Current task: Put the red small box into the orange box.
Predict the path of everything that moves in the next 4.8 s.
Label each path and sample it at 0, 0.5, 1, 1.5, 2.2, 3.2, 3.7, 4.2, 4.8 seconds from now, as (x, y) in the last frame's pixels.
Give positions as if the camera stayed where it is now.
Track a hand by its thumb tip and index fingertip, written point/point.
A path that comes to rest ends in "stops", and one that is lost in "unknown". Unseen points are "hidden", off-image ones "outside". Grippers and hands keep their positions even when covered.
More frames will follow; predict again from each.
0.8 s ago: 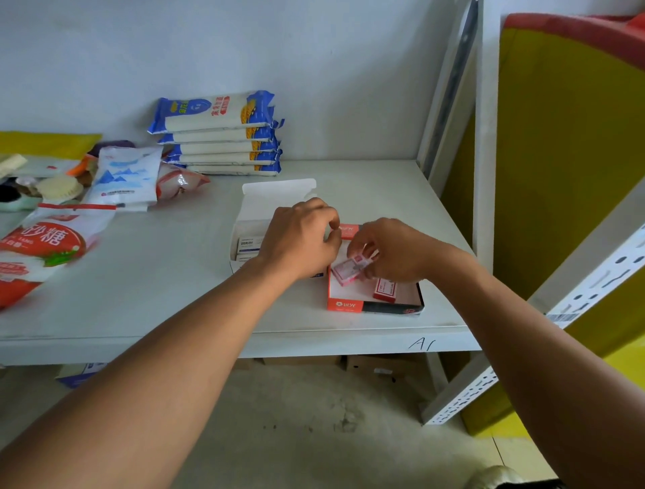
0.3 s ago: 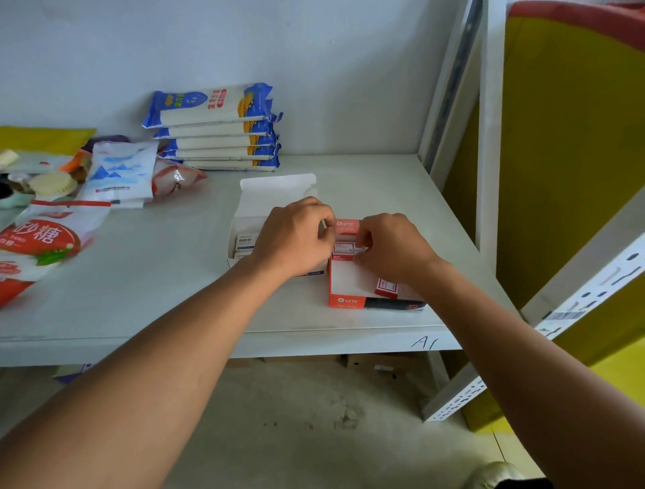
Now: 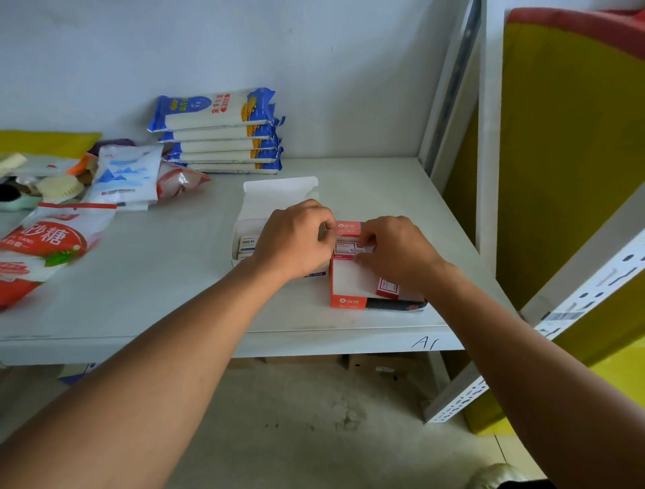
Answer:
small red staple box: (388, 288) (385, 269) (378, 252) (371, 256) (370, 273) (383, 255) (386, 257) (385, 252) (385, 251)
left hand: (330, 231)/(332, 234) (336, 231)/(337, 234) (331, 232)/(333, 235) (325, 231)/(328, 234) (327, 228)/(329, 232) (346, 248)/(341, 237) (345, 258)/(341, 242) stops
right hand: (355, 250)/(362, 244) (376, 286)/(367, 253) (385, 274)/(366, 241) (376, 243)/(361, 238) (369, 283)/(376, 258) (383, 264)/(382, 244) (384, 259)/(386, 233) (393, 260)/(391, 232) (396, 254)/(390, 233)

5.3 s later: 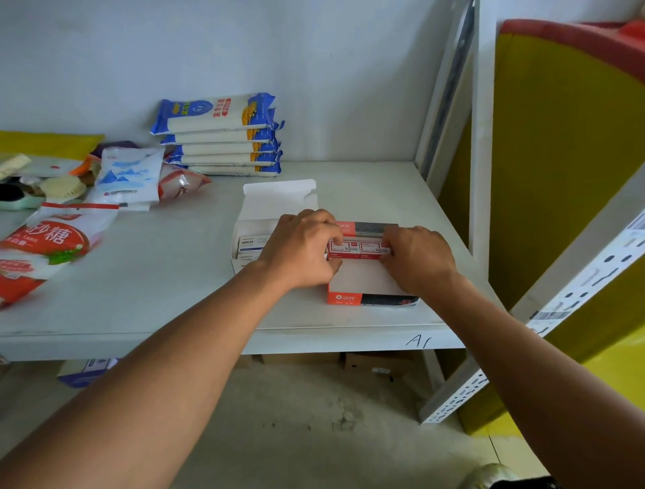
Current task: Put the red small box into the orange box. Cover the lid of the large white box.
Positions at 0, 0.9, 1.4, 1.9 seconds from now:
large white box with flip lid: (257, 240) (257, 240) (258, 256) (266, 255)
left hand: (341, 261)/(339, 240) (240, 200)/(233, 206) (244, 228)/(248, 230) (258, 247)/(257, 246)
right hand: (379, 246)/(383, 232) (310, 205)/(322, 191) (300, 252)/(306, 228) (303, 246)/(305, 236)

